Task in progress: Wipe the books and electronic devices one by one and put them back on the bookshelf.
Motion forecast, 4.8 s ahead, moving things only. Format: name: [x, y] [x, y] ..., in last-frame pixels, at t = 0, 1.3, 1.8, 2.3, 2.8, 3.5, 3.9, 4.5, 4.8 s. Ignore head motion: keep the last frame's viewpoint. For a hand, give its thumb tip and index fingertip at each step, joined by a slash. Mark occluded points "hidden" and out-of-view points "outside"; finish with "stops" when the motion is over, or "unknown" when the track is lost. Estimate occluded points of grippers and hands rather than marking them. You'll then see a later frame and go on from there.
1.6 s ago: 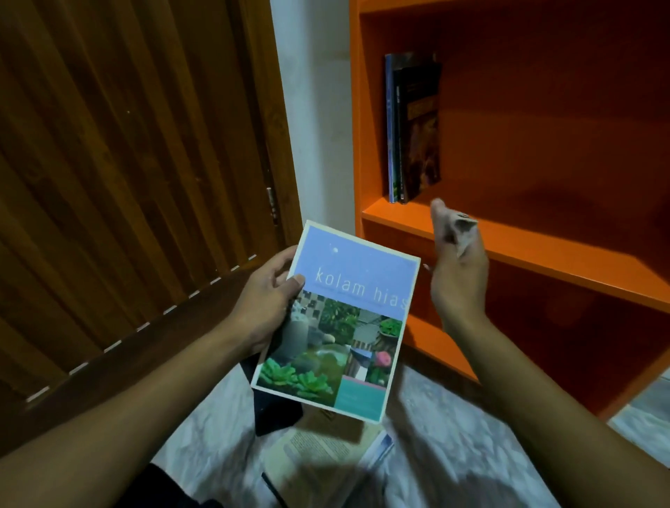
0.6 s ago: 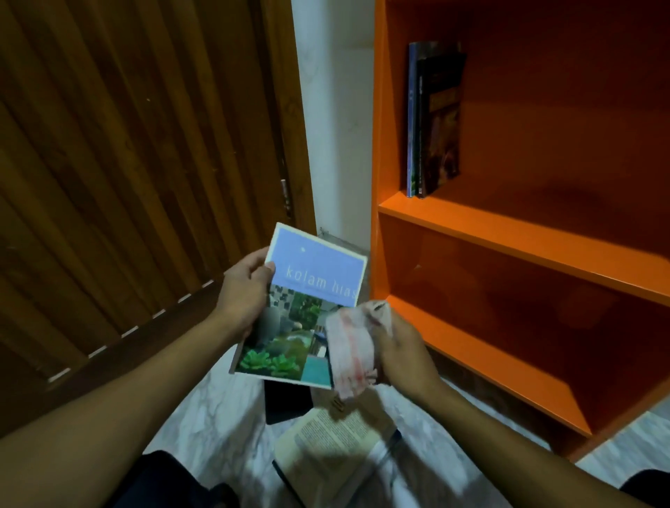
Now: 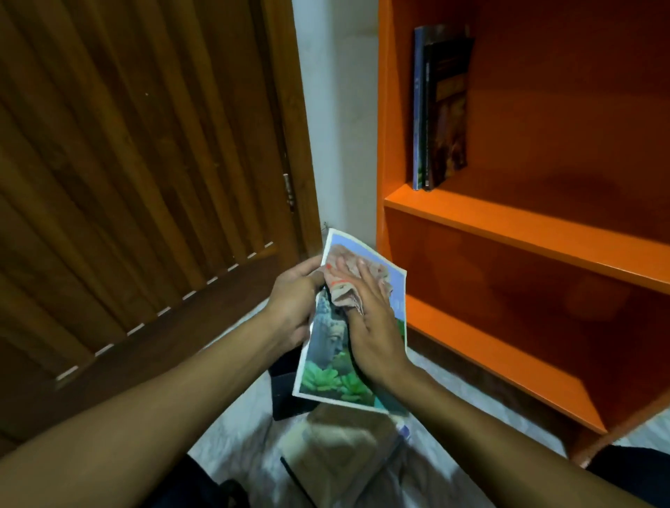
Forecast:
white cloth with orange stripes: [356, 281] [406, 309] [497, 175] [539, 170] [509, 194] [405, 354] [379, 360] [389, 345] [397, 334]
blue and green 'kolam hias' book: [351, 323] [356, 256] [446, 116] [468, 98] [471, 99] [456, 113] stops
cream 'Kompilasi Hukum Telematika' book: [337, 452] [337, 452] [337, 452] [337, 452] [337, 452] [337, 452] [343, 432] [343, 430] [343, 400]
left hand: [334, 277]/[345, 263] [299, 242]/[307, 221] [383, 166]/[373, 179] [426, 151]/[430, 152] [439, 145]/[427, 145] [331, 358]/[319, 342] [334, 427]/[314, 397] [337, 422]/[327, 405] [336, 387]/[329, 384]
right hand: [350, 300]/[332, 264] [396, 265]/[393, 246] [513, 112]/[524, 102] [562, 111]/[559, 117] [521, 141]/[522, 141] [392, 320]/[399, 329] [365, 327]/[366, 330] [383, 317]/[384, 323] [398, 316]/[391, 322]

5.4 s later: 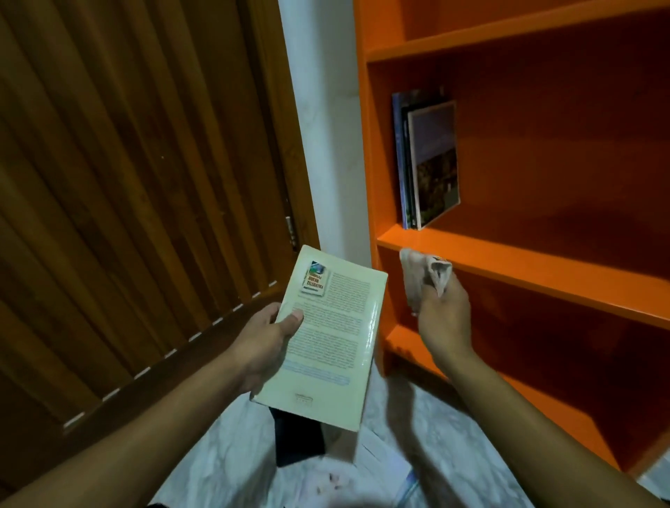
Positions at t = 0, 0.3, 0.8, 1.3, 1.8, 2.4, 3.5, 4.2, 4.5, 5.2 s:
white cloth with orange stripes: [422, 275] [393, 291] [338, 380] [390, 288] [324, 373] [373, 379] [338, 358] [379, 300] [346, 365] [354, 314]
cream 'Kompilasi Hukum Telematika' book: [325, 335] [357, 351] [310, 315] [351, 384] [329, 334] [288, 310] [325, 315] [355, 368] [306, 335] [344, 393]
left hand: [303, 317]/[308, 308] [334, 318]/[344, 313] [279, 299]/[293, 301] [334, 345]/[343, 354] [295, 318]/[312, 323] [254, 301]/[267, 300] [305, 300]/[295, 293] [333, 312]/[321, 267] [276, 292]/[258, 263] [320, 324]/[317, 295]
right hand: [423, 265]/[414, 257] [382, 322]/[367, 276] [353, 387]/[327, 382] [387, 295]/[382, 268] [331, 401]/[301, 369] [384, 346]/[372, 353] [345, 373]/[323, 329] [374, 323]/[359, 285] [357, 372]/[328, 361] [340, 333]/[329, 294]

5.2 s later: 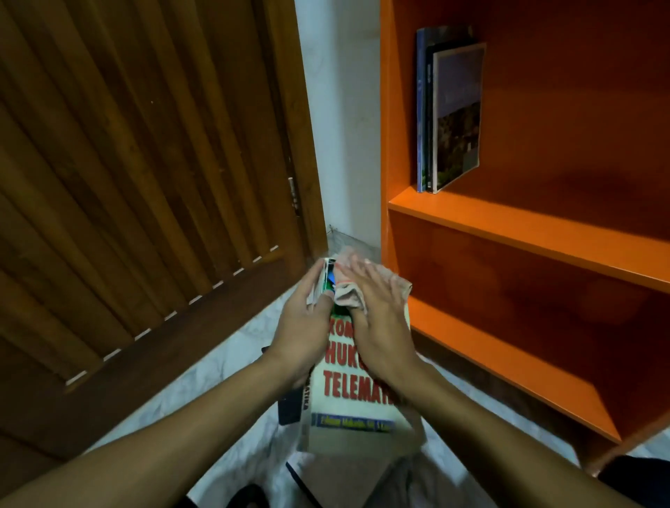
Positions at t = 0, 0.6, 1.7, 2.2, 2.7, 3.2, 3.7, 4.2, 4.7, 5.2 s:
white cloth with orange stripes: [366, 280] [344, 364] [521, 172] [561, 171] [529, 197] [414, 318] [390, 351] [400, 337] [426, 313] [423, 245]
cream 'Kompilasi Hukum Telematika' book: [356, 361] [299, 305] [456, 119] [480, 110] [475, 120] stops
white 'Allah' book: [340, 477] [340, 477] [340, 477] [340, 477] [340, 477] [340, 477] [359, 442] [357, 427] [355, 334] hidden
left hand: [330, 289]/[327, 258] [255, 260]/[239, 240] [423, 156]/[414, 150] [446, 142]/[440, 136] [434, 153]/[434, 148] [335, 335]/[330, 328] [346, 446]/[322, 416] [348, 420]/[341, 407] [314, 297]/[308, 303] [332, 280]/[337, 279]
right hand: [350, 299]/[339, 258] [336, 338]/[332, 327] [524, 112]/[548, 92] [573, 113]/[576, 115] [536, 147]/[544, 139] [397, 290]/[401, 280] [374, 323]/[377, 321] [396, 315]/[389, 322] [456, 280]/[430, 293] [403, 261]/[396, 233]

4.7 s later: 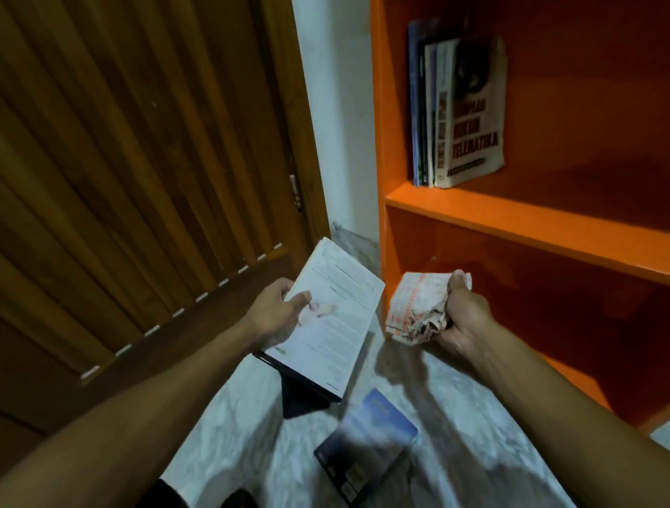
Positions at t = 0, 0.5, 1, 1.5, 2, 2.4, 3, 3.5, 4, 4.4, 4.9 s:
white cloth with orange stripes: [422, 306] [415, 239] [347, 343] [393, 237] [321, 312] [339, 380] [385, 346] [348, 332] [414, 283] [408, 261] [334, 378]
white 'Allah' book: [325, 319] [354, 305] [305, 283] [345, 337] [333, 296] [279, 273] [327, 288] [292, 293] [328, 320] [360, 342] [295, 313]
left hand: [311, 291]/[306, 297] [325, 273]/[331, 273] [269, 261]/[277, 267] [324, 287]/[333, 300] [299, 280]/[306, 285] [243, 265]/[256, 268] [291, 269]/[292, 269] [320, 281]/[256, 252] [300, 274]/[288, 240] [328, 279]/[325, 244] [257, 269]/[245, 244]
right hand: [451, 273]/[426, 286] [395, 255]/[388, 227] [359, 335]/[346, 343] [387, 243]/[387, 220] [319, 334]/[302, 297] [348, 372]/[336, 373] [368, 316]/[359, 314] [349, 347]/[336, 302] [450, 244]/[418, 259] [389, 284]/[379, 245] [351, 396]/[331, 379]

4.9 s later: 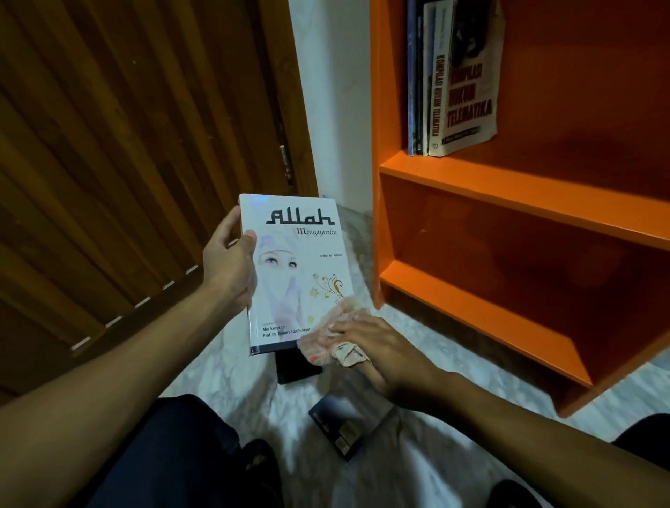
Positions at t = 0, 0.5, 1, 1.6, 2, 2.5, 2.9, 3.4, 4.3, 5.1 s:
white cloth with orange stripes: [333, 337] [396, 228] [321, 313] [375, 360] [412, 296] [510, 141] [569, 150] [555, 167] [413, 318] [402, 325]
white 'Allah' book: [296, 272] [321, 324] [330, 282] [301, 274] [351, 227] [476, 54] [516, 42] [521, 41] [484, 93] [484, 93]
blue-purple paperback book: [351, 419] [351, 419] [351, 419] [351, 419] [351, 419] [351, 419] [351, 419] [351, 419] [351, 419] [365, 380]
left hand: [253, 235]/[240, 210] [314, 268]/[321, 245] [293, 247]/[288, 225] [273, 232]/[258, 202] [305, 213]/[306, 191] [413, 139]/[396, 145] [449, 115]/[449, 112] [454, 117]/[439, 110] [338, 339]/[333, 331] [345, 404]/[333, 385]
right hand: [350, 354]/[329, 339] [389, 226]/[378, 211] [318, 344]/[299, 314] [350, 310]/[354, 296] [388, 240]/[382, 231] [524, 53]/[559, 34] [584, 59]/[618, 47] [564, 92]/[577, 89] [397, 289]/[411, 294] [387, 297]/[391, 302]

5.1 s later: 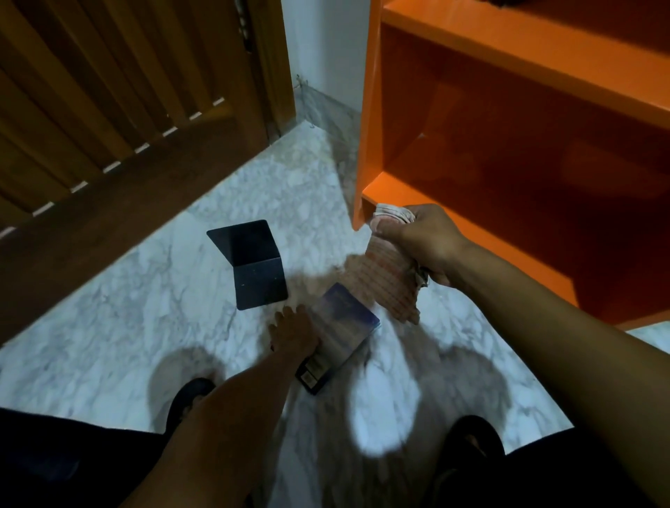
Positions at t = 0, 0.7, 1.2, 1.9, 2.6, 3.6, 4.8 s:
white cloth with orange stripes: [387, 264] [396, 236] [397, 205] [431, 171] [351, 183] [359, 131] [329, 285]
blue-purple paperback book: [333, 337] [312, 250] [324, 152] [330, 163] [311, 136] [331, 210] [269, 192]
left hand: [312, 334]/[300, 313] [287, 237]/[285, 232] [272, 139]/[276, 120] [278, 140]/[290, 121] [253, 117]/[270, 102] [314, 152]/[313, 168] [236, 152]/[247, 164]
right hand: [372, 225]/[377, 233] [414, 200]/[410, 203] [387, 173]/[368, 176] [470, 119]/[429, 140] [364, 227]/[325, 169] [326, 143]/[330, 78] [334, 236]/[318, 232]

